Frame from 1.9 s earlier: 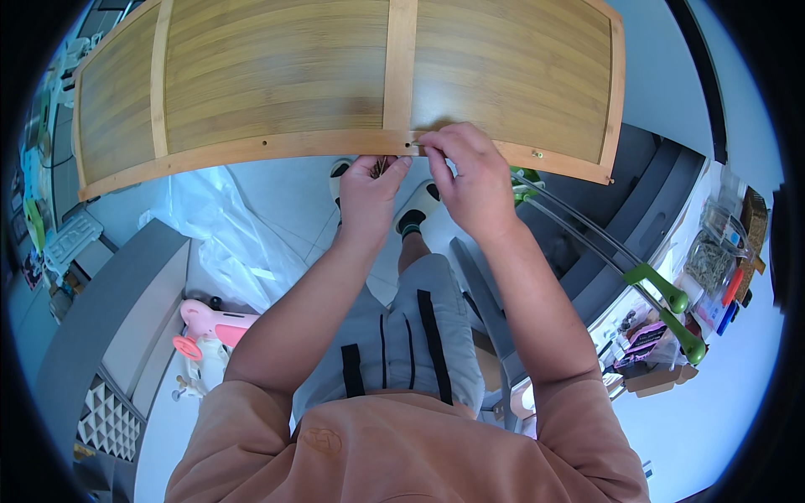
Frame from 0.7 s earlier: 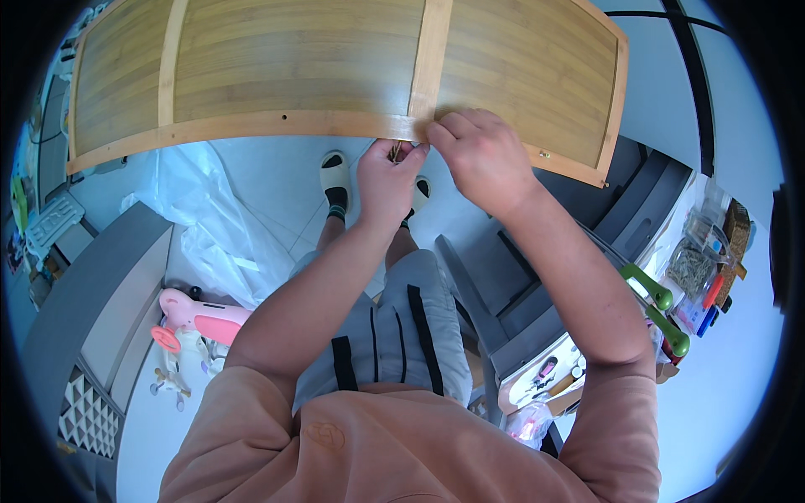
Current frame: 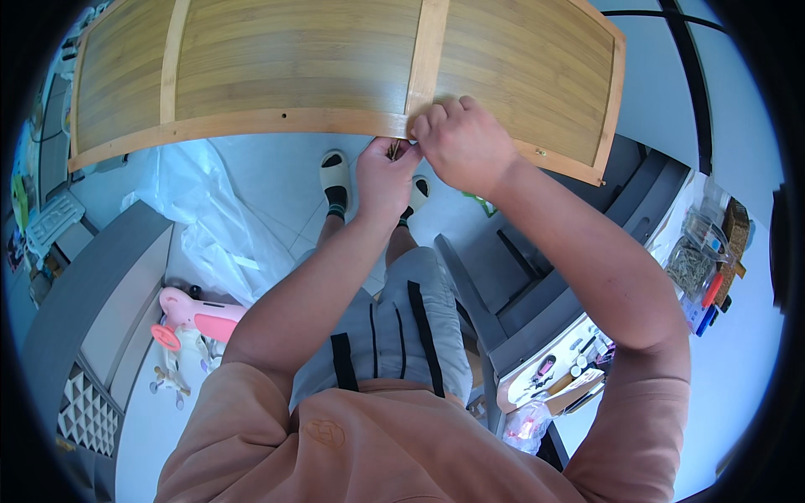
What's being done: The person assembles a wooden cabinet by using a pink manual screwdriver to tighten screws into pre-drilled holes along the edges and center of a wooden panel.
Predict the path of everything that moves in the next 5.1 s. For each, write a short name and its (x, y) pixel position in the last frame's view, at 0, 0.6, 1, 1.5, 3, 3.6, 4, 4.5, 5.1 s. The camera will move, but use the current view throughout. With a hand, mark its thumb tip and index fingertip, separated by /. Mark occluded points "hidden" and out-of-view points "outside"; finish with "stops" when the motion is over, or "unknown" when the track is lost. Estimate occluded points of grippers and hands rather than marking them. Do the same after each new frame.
bunch of brass screws: (394, 150) (391, 155) (356, 181) (309, 193) (309, 159) (315, 155) (275, 182) (232, 191) hidden
brass screw: hidden hidden hidden (299, 191) hidden hidden (288, 111) stops
brass screw: hidden hidden hidden hidden hidden hidden hidden (239, 182) (215, 164)
left hand: (424, 142)/(415, 151) (414, 151)/(413, 146) (349, 169)/(374, 148) (300, 163)/(338, 153) (337, 142)/(319, 168) (342, 140)/(328, 163) (242, 159)/(291, 142) (205, 160)/(251, 147) (209, 166)/(222, 163)
right hand: (432, 142)/(439, 132) (437, 144)/(438, 134) (417, 150)/(437, 132) (336, 200)/(318, 185) (327, 130)/(327, 121) (327, 129)/(333, 118) (277, 194)/(273, 171) (243, 185)/(240, 174) (213, 174)/(215, 162)

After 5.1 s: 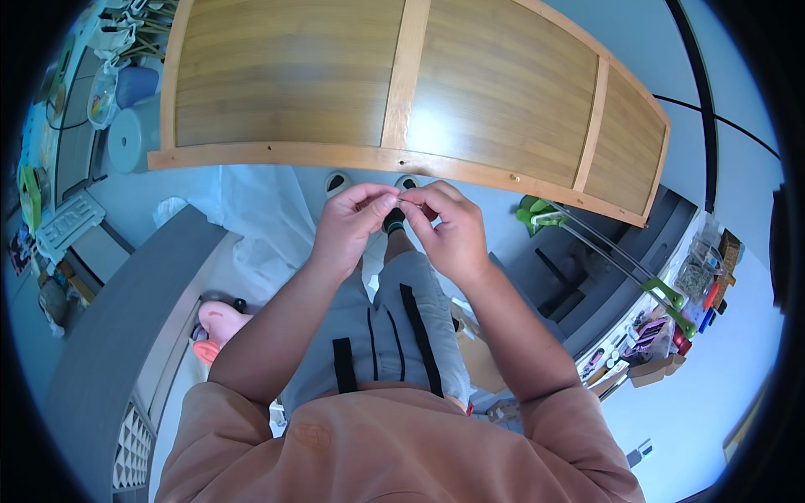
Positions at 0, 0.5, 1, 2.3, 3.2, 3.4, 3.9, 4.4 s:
bunch of brass screws: hidden hidden (385, 176) (395, 175) (394, 170) (399, 169) (390, 194) (379, 223)
brass screw: (399, 197) (416, 196) (429, 168) hidden hidden hidden hidden (400, 163)
left hand: (389, 197)/(395, 195) (385, 185)/(389, 183) (406, 166)/(392, 176) (409, 167)/(402, 173) (411, 162)/(402, 176) (413, 160)/(404, 173) (414, 161)/(403, 168) (347, 191)/(396, 180)
right hand: (404, 208)/(406, 196) (418, 203)/(419, 193) (437, 178)/(441, 168) (416, 173)/(413, 162) (414, 170)/(419, 161) (417, 166)/(422, 159) (410, 169)/(412, 160) (390, 221)/(395, 210)

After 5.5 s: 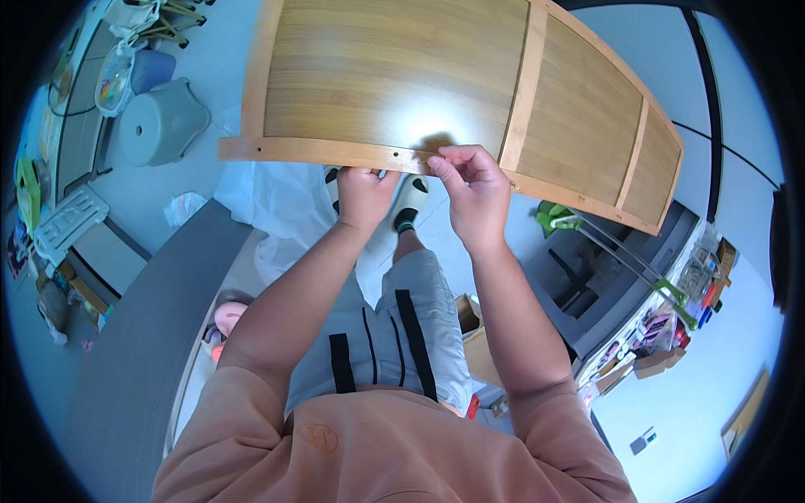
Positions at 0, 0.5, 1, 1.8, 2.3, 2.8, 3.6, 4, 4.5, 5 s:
brass screw: (425, 158) (402, 155) hidden hidden (397, 158) (395, 162) hidden hidden hidden hidden
right hand: (432, 161)/(441, 157) (414, 163)/(420, 158) (410, 172)/(414, 168) (400, 165)/(417, 160) (407, 171)/(418, 162) (411, 170)/(418, 167) (417, 170)/(423, 164) (415, 164)/(423, 161) (410, 167)/(420, 161) (407, 169)/(413, 160)

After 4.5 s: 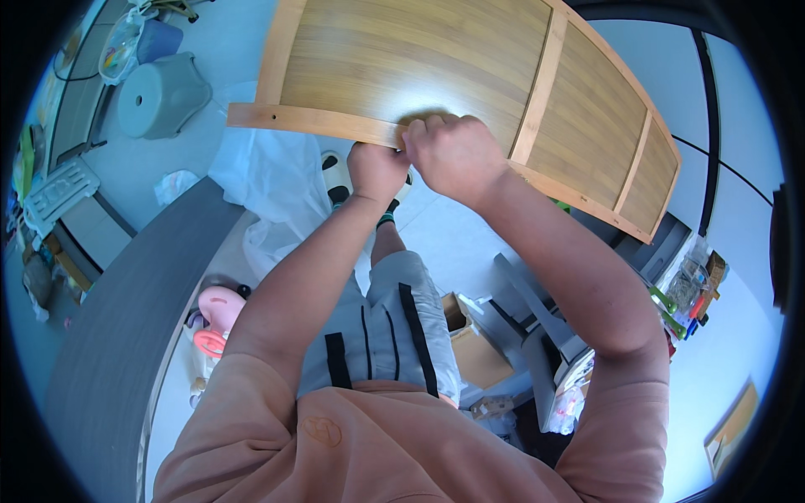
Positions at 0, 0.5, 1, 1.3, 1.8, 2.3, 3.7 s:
brass screw: hidden hidden (324, 191) (320, 175) (310, 128) hidden hidden
left hand: (408, 140)/(400, 139) (409, 143)/(401, 143) (280, 166)/(349, 149) (269, 160)/(327, 144) (319, 134)/(304, 112) (319, 129)/(310, 125) (326, 123)/(312, 122)
right hand: (421, 150)/(431, 145) (417, 152)/(424, 144) (337, 203)/(335, 189) (323, 187)/(321, 174) (318, 126)/(328, 119) (298, 120)/(290, 113) (319, 115)/(322, 106)

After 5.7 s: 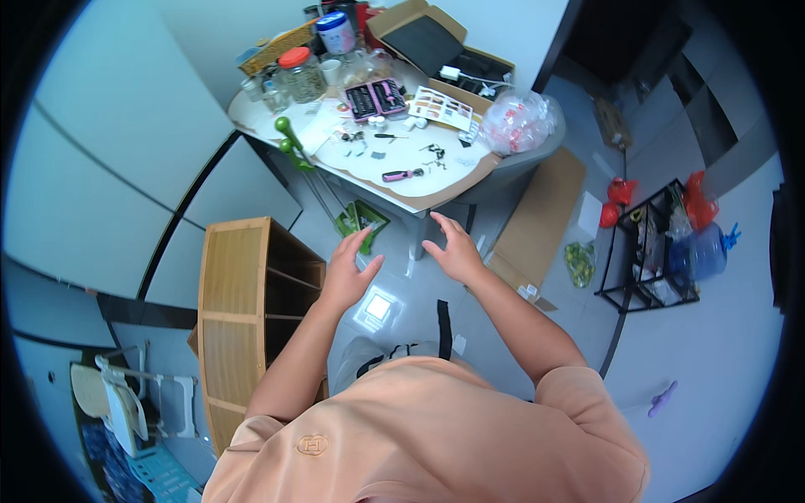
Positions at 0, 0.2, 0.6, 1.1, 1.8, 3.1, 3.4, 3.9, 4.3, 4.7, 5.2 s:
pink and black ratchet screwdriver: (402, 175) (402, 175) (406, 181) (413, 184) (307, 307) (282, 207) (282, 214) (276, 201) (296, 229) (292, 214) (285, 211)
left hand: (379, 259)/(367, 229) (405, 222)/(399, 194) (408, 203)/(409, 185) (410, 195)/(416, 195) (301, 307)/(314, 300) (268, 289)/(254, 283) (288, 287)/(259, 274) stops
right hand: (424, 246)/(433, 214) (428, 225)/(440, 200) (434, 215)/(451, 198) (416, 193)/(419, 190) (292, 294)/(288, 297) (283, 216)/(280, 212) (285, 220)/(280, 218) (285, 214)/(276, 214) (285, 223)/(295, 217) stops

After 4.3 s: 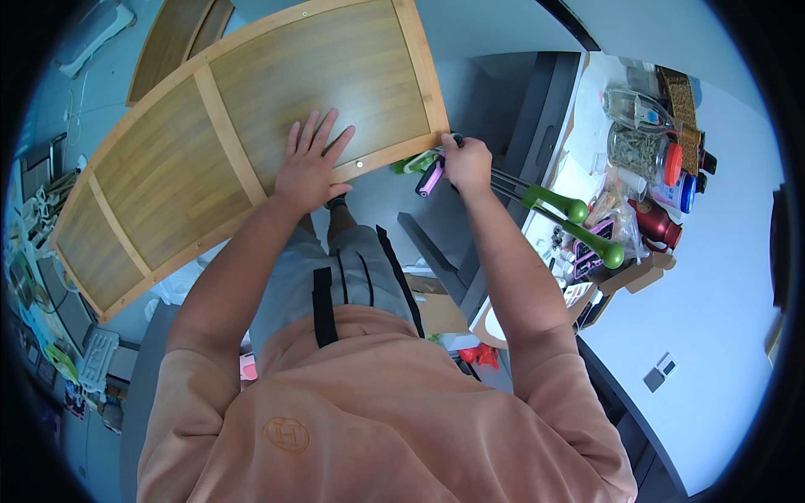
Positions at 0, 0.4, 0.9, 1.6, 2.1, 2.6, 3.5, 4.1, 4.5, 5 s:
pink and black ratchet screwdriver: (436, 170) (461, 160) (463, 147) (454, 149) (455, 146) (474, 127) (419, 173) (384, 164) (391, 161) (389, 156)
right hand: (442, 139)/(453, 149) (446, 143)/(456, 140) (442, 140)/(457, 148) (445, 142)/(453, 142) (441, 142)/(455, 145) (459, 140)/(449, 126) (403, 165)/(413, 145) (371, 167)/(370, 149) (381, 167)/(378, 146) (382, 163)/(372, 149)

